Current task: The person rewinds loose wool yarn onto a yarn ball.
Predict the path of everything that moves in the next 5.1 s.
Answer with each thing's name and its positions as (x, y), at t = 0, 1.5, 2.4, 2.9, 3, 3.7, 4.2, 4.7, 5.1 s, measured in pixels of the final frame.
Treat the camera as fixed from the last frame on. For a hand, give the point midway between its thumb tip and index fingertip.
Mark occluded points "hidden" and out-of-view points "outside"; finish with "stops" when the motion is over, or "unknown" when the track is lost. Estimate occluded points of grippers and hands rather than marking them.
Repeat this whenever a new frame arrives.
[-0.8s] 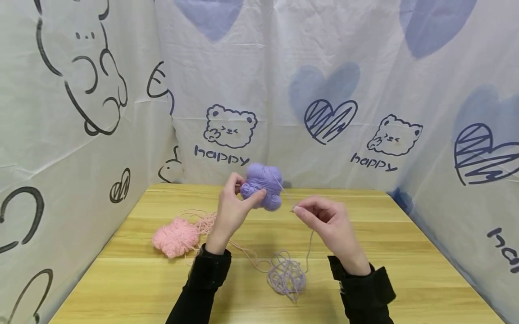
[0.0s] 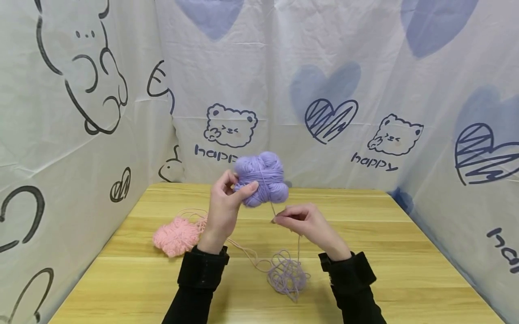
purple yarn ball: (261, 179) (266, 186) (281, 197) (290, 220) (288, 218) (274, 195) (271, 188) (277, 196) (286, 222)
left hand: (245, 187) (257, 184) (266, 192) (281, 212) (280, 212) (265, 191) (260, 185) (264, 190) (277, 212)
right hand: (274, 222) (295, 208) (295, 209) (303, 200) (306, 198) (294, 211) (283, 219) (290, 221) (303, 207)

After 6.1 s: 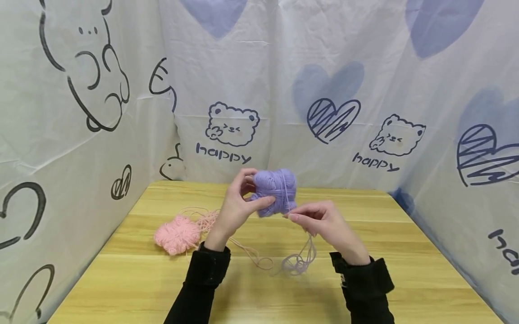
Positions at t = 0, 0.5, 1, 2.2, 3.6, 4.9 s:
purple yarn ball: (275, 192) (277, 192) (288, 221) (271, 187) (271, 195) (280, 213)
left hand: (264, 188) (262, 187) (277, 212) (258, 183) (264, 191) (268, 202)
right hand: (288, 218) (284, 220) (304, 209) (281, 223) (298, 213) (298, 208)

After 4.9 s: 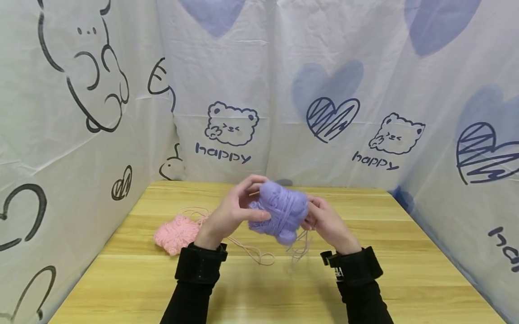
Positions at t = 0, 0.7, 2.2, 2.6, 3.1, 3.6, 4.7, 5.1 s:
purple yarn ball: (280, 212) (273, 202) (244, 169) (235, 165) (245, 167) (220, 161) (222, 166) (249, 179)
left hand: (268, 202) (266, 196) (224, 168) (217, 166) (227, 168) (202, 162) (207, 166) (251, 182)
right hand: (298, 208) (303, 209) (301, 217) (315, 206) (273, 218) (314, 217) (314, 206) (294, 201)

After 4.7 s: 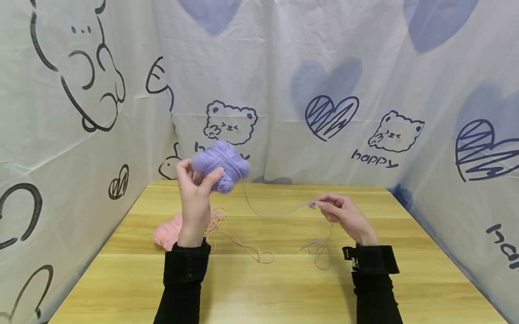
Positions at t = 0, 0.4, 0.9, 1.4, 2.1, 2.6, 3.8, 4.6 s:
purple yarn ball: (221, 166) (249, 178) (271, 186) stops
left hand: (207, 166) (250, 182) (279, 202) stops
right hand: (314, 205) (293, 201) (284, 200) (282, 201) (280, 203) (284, 202) (285, 204) (285, 208)

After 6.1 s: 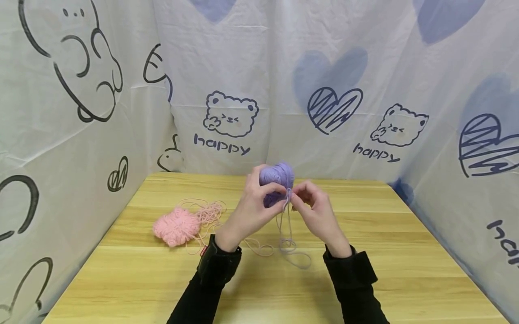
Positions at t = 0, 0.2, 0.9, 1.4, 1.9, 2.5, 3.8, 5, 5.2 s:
purple yarn ball: (277, 182) (275, 181) (251, 170) (260, 172) (264, 171) (267, 175) (268, 184) (279, 200) (285, 220)
left hand: (282, 200) (280, 198) (260, 182) (265, 187) (267, 183) (257, 171) (265, 178) (269, 191) (279, 210)
right hand: (289, 196) (290, 197) (320, 188) (298, 186) (277, 198) (283, 207) (290, 205) (292, 208) (293, 202)

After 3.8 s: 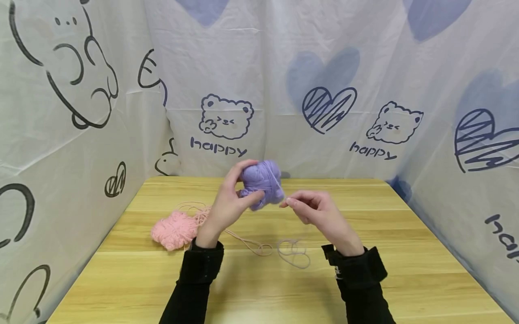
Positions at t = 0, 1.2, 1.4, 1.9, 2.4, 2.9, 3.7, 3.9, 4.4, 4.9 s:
purple yarn ball: (262, 184) (272, 200) (279, 220) (268, 201) (265, 181) (267, 180) (270, 221) (267, 220) (266, 206) (264, 181)
left hand: (259, 179) (263, 192) (273, 210) (268, 194) (253, 174) (250, 174) (269, 213) (267, 212) (265, 198) (251, 175)
right hand: (284, 205) (287, 208) (288, 202) (289, 198) (278, 211) (281, 211) (302, 196) (305, 195) (296, 194) (277, 213)

